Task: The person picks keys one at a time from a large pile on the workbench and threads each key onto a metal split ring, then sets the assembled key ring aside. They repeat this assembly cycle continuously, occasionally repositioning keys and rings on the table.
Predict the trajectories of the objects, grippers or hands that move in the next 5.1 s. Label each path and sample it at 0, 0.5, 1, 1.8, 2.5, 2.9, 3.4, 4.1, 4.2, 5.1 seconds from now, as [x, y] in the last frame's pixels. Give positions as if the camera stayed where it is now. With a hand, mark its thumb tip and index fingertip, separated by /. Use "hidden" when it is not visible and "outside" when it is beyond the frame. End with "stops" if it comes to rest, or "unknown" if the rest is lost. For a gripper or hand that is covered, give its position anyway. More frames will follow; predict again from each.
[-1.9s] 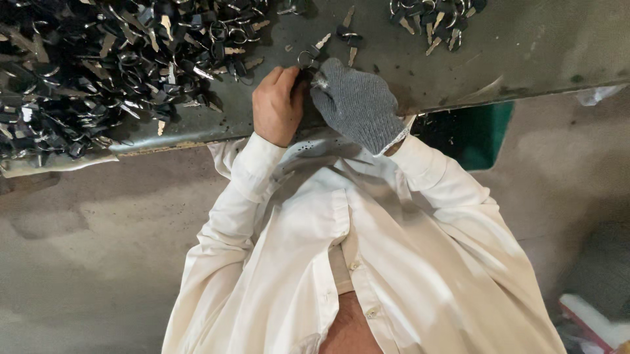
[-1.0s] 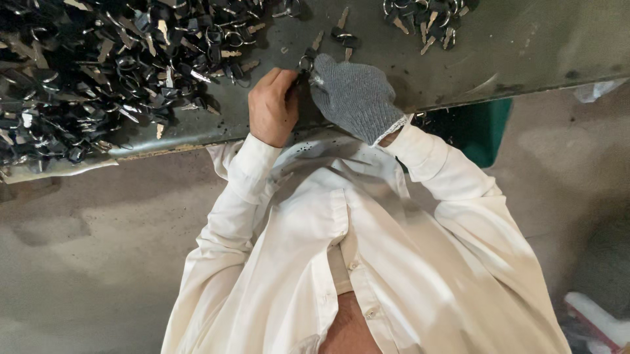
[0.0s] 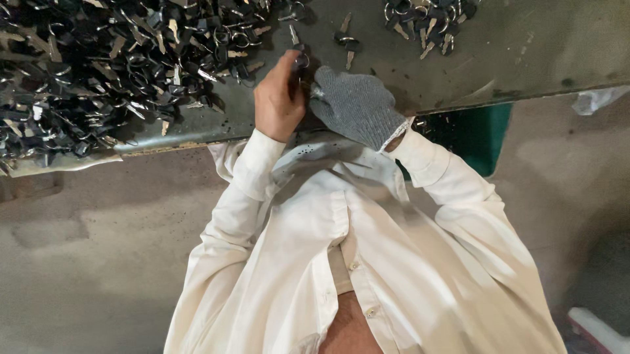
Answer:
small blade tool with wrapped handle: [317, 91] [357, 48] [395, 13] [322, 81] [326, 86] [333, 85] [322, 84] [334, 83] [329, 87] [323, 82]
black-headed keys on a ring: [300, 59] [351, 26] hidden hidden hidden hidden hidden hidden hidden hidden
black-headed keys on a ring: [346, 40] [342, 27] hidden hidden hidden hidden hidden hidden hidden hidden
black-headed keys on a ring: [294, 12] [294, 12] [289, 53] [310, 75] [311, 71] [314, 65] [315, 70] [322, 61] [310, 64] [307, 61]
left hand: [294, 84]/[293, 55] [313, 78]/[320, 61] [263, 60]/[272, 40] [298, 88]/[298, 74] [304, 81]/[309, 61] [299, 88]/[304, 61] [303, 96]/[304, 85] [316, 76]/[311, 64] [310, 77]/[301, 72] [294, 90]/[296, 72]
right hand: [314, 100]/[322, 80] [343, 59]/[361, 35] [379, 30]/[400, 2] [318, 89]/[333, 77] [317, 94]/[326, 70] [325, 91]/[339, 76] [323, 91]/[334, 82] [325, 95]/[336, 76] [325, 99]/[337, 86] [305, 94]/[316, 79]

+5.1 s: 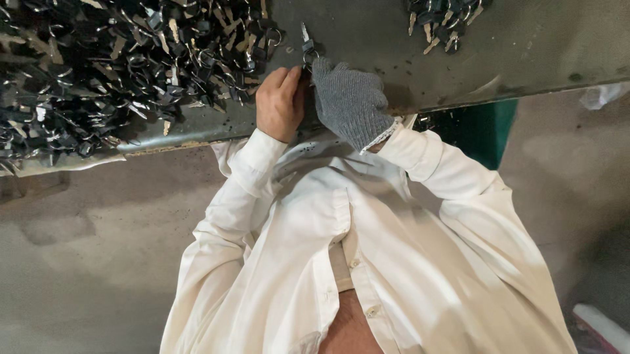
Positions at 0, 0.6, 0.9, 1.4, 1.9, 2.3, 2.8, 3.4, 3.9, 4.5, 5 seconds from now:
small blade tool with wrapped handle: [327, 79] [323, 76] [319, 73] [319, 84] [313, 78] [323, 82] hidden hidden [337, 70] [336, 60] [317, 75]
black-headed keys on a ring: [310, 57] [308, 56] [310, 55] [310, 50] [310, 52] [304, 52] [307, 55] [307, 53] [323, 47] [399, 15] [399, 15]
black-headed keys on a ring: hidden [273, 37] [273, 37] [273, 37] [273, 37] [273, 37] [273, 37] [273, 37] [281, 42] [309, 75] [306, 72]
left hand: [298, 87]/[299, 69] [301, 81]/[300, 69] [300, 86]/[302, 73] [302, 79]/[300, 63] [301, 83]/[303, 58] [295, 90]/[297, 58] [305, 97]/[300, 74] [291, 92]/[299, 68] [277, 60]/[279, 26] [302, 90]/[310, 67] [295, 91]/[298, 74]
right hand: [308, 91]/[319, 76] [324, 87]/[334, 71] [320, 83]/[328, 67] [323, 89]/[331, 72] [311, 87]/[319, 67] [322, 90]/[333, 77] [320, 94]/[324, 74] [305, 88]/[312, 70] [327, 90]/[337, 58] [325, 81]/[333, 44] [314, 86]/[327, 73]

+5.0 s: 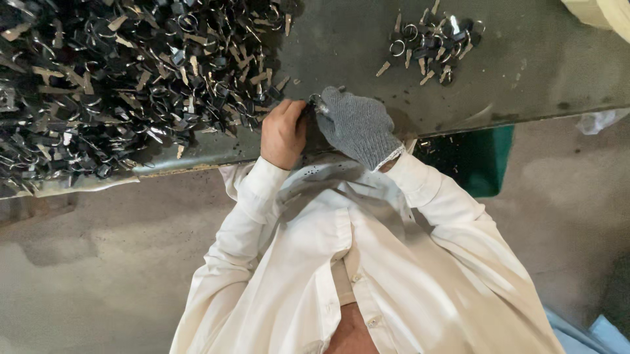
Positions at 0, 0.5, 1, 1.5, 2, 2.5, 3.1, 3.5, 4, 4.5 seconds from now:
small blade tool with wrapped handle: [321, 105] [317, 103] [321, 116] [321, 116] [309, 117] [324, 111] [316, 110] [318, 110] stops
black-headed keys on a ring: [311, 102] [311, 98] [312, 93] [312, 96] [285, 104] [299, 116] [309, 90] stops
left hand: [301, 119]/[304, 104] [302, 117]/[302, 105] [302, 112]/[301, 94] [304, 115]/[303, 89] [278, 117]/[282, 98] [297, 126]/[301, 114] [299, 110]/[296, 98] [297, 118]/[300, 103] [302, 112]/[305, 102] [303, 113]/[302, 104]
right hand: [318, 115]/[330, 103] [317, 109]/[330, 102] [322, 117]/[328, 102] [321, 127]/[327, 109] [316, 128]/[322, 109] [311, 129]/[313, 102] [321, 109]/[330, 100] [315, 115]/[324, 105] [323, 118]/[333, 107] [318, 113]/[332, 107]

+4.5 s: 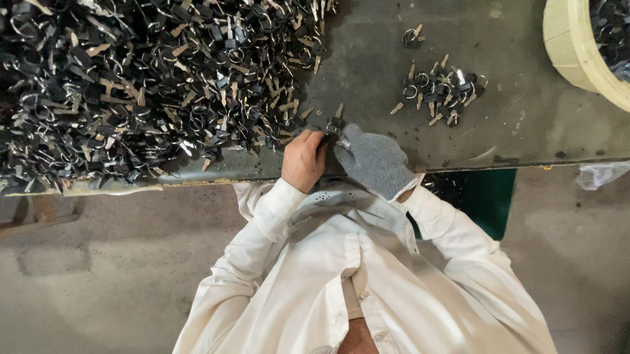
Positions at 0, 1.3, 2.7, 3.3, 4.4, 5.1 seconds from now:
small blade tool with wrapped handle: [343, 143] hidden [350, 141] [347, 127] [341, 149] [342, 151]
black-headed keys on a ring: [333, 127] [333, 127] [343, 121] [351, 96] hidden hidden
black-headed keys on a ring: hidden hidden [302, 119] [317, 138] [329, 135] [329, 138]
left hand: [324, 146]/[323, 138] [318, 151]/[326, 136] [305, 140]/[307, 114] [322, 142]/[316, 133] [318, 144]/[317, 134] [317, 154]/[316, 147]
right hand: [338, 147]/[351, 142] [330, 152]/[341, 137] [345, 157]/[349, 132] [344, 140]/[346, 114] [338, 160]/[344, 142] [335, 158]/[348, 148]

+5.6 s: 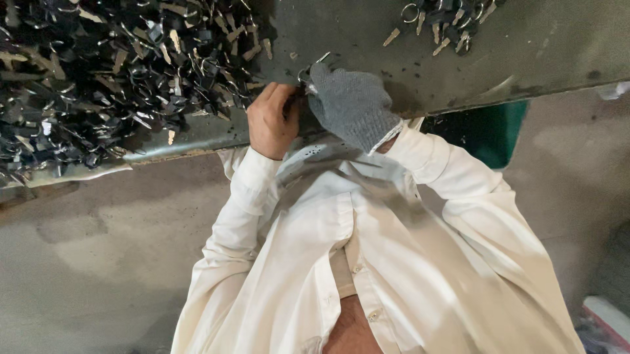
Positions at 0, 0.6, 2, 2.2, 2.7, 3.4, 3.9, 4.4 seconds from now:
small blade tool with wrapped handle: [311, 88] [316, 101] [342, 63] [333, 80] [322, 90] [320, 94] [318, 98] [324, 88]
black-headed keys on a ring: [306, 77] [304, 74] [319, 74] [314, 78] [311, 74] [311, 75] [303, 68] [301, 71]
left hand: [294, 101]/[293, 90] [299, 92]/[292, 69] [310, 91]/[308, 77] [306, 94]/[304, 80] [299, 99]/[296, 85] [295, 99]/[297, 86] [297, 94]/[296, 66] [302, 89]/[292, 62]
right hand: [312, 98]/[321, 81] [315, 114]/[319, 90] [341, 78]/[352, 53] [330, 92]/[338, 68] [315, 99]/[328, 84] [317, 108]/[328, 91] [314, 110]/[326, 87] [318, 100]/[330, 82]

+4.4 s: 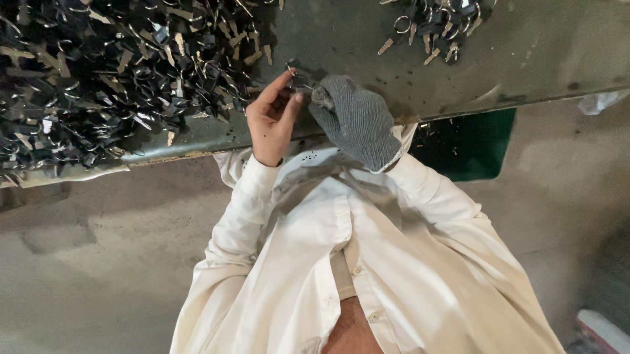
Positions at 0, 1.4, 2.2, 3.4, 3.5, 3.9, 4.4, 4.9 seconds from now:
black-headed keys on a ring: hidden [299, 80] [304, 82] [305, 85] [306, 86] [311, 80] [311, 89] [315, 91]
left hand: [299, 98]/[290, 72] [296, 96]/[290, 89] [296, 102]/[296, 88] [298, 112]/[300, 100] [296, 117]/[300, 101] [299, 108]/[300, 90] [304, 99]/[310, 77] [308, 104]/[310, 78]

